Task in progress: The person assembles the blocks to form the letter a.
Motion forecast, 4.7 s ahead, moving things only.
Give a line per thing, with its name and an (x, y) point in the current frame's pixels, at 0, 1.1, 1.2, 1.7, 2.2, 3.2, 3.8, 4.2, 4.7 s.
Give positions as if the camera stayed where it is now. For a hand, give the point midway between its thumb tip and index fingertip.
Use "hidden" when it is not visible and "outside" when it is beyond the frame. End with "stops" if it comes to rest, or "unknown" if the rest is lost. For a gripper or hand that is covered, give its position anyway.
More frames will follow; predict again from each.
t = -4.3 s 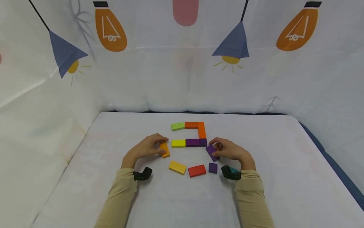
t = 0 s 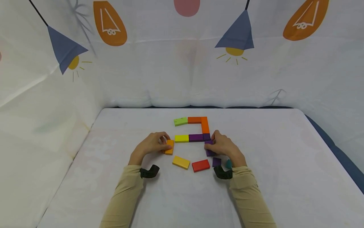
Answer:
left hand: (170, 146) (172, 144) (172, 144) (172, 143) (179, 147) (172, 148) stops
right hand: (210, 145) (209, 141) (209, 141) (210, 139) (205, 140) (187, 165) (187, 167) stops

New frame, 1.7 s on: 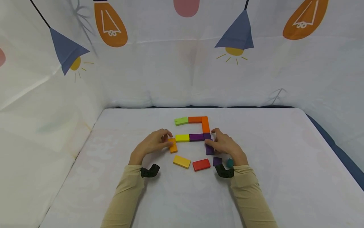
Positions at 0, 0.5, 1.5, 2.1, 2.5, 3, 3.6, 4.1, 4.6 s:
left hand: (172, 142) (179, 147) (173, 147) (173, 148) (172, 147) (173, 145) (175, 146) (186, 163) (184, 166)
right hand: (210, 138) (206, 139) (187, 165) (187, 167) (184, 167) (184, 167) (193, 166) (201, 166) (201, 168)

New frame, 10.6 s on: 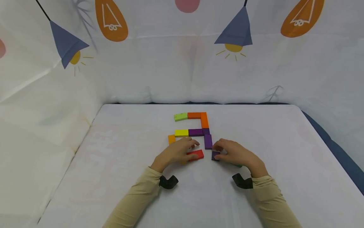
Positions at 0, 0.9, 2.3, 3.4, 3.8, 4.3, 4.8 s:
left hand: (199, 153) (199, 156) (198, 155) (200, 155) (181, 153) stops
right hand: (216, 156) (219, 159) (216, 154) (214, 155) (213, 151) (202, 154) (200, 155)

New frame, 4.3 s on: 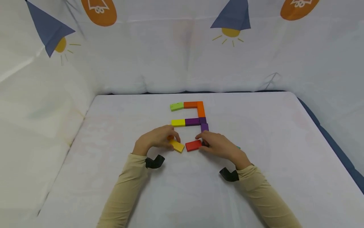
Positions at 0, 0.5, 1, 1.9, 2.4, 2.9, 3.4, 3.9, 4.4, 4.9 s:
teal rectangular block: hidden (235, 148) (235, 148) (235, 148) (235, 148) (235, 148) (230, 148) (228, 147) (224, 148) (222, 148)
left hand: (176, 148) (177, 147) (177, 147) (178, 146) (179, 123) (179, 124) (179, 124) (179, 124) (173, 119) (172, 118)
right hand: (199, 146) (197, 147) (196, 147) (197, 147) (203, 144) (227, 142) (229, 145) (228, 149) (224, 149) (221, 149)

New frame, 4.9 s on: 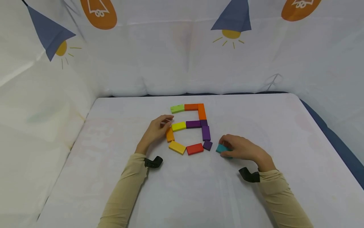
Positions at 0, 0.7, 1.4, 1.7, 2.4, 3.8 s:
right hand: (222, 152) (218, 151) (216, 150) (216, 151) (216, 150) (209, 135)

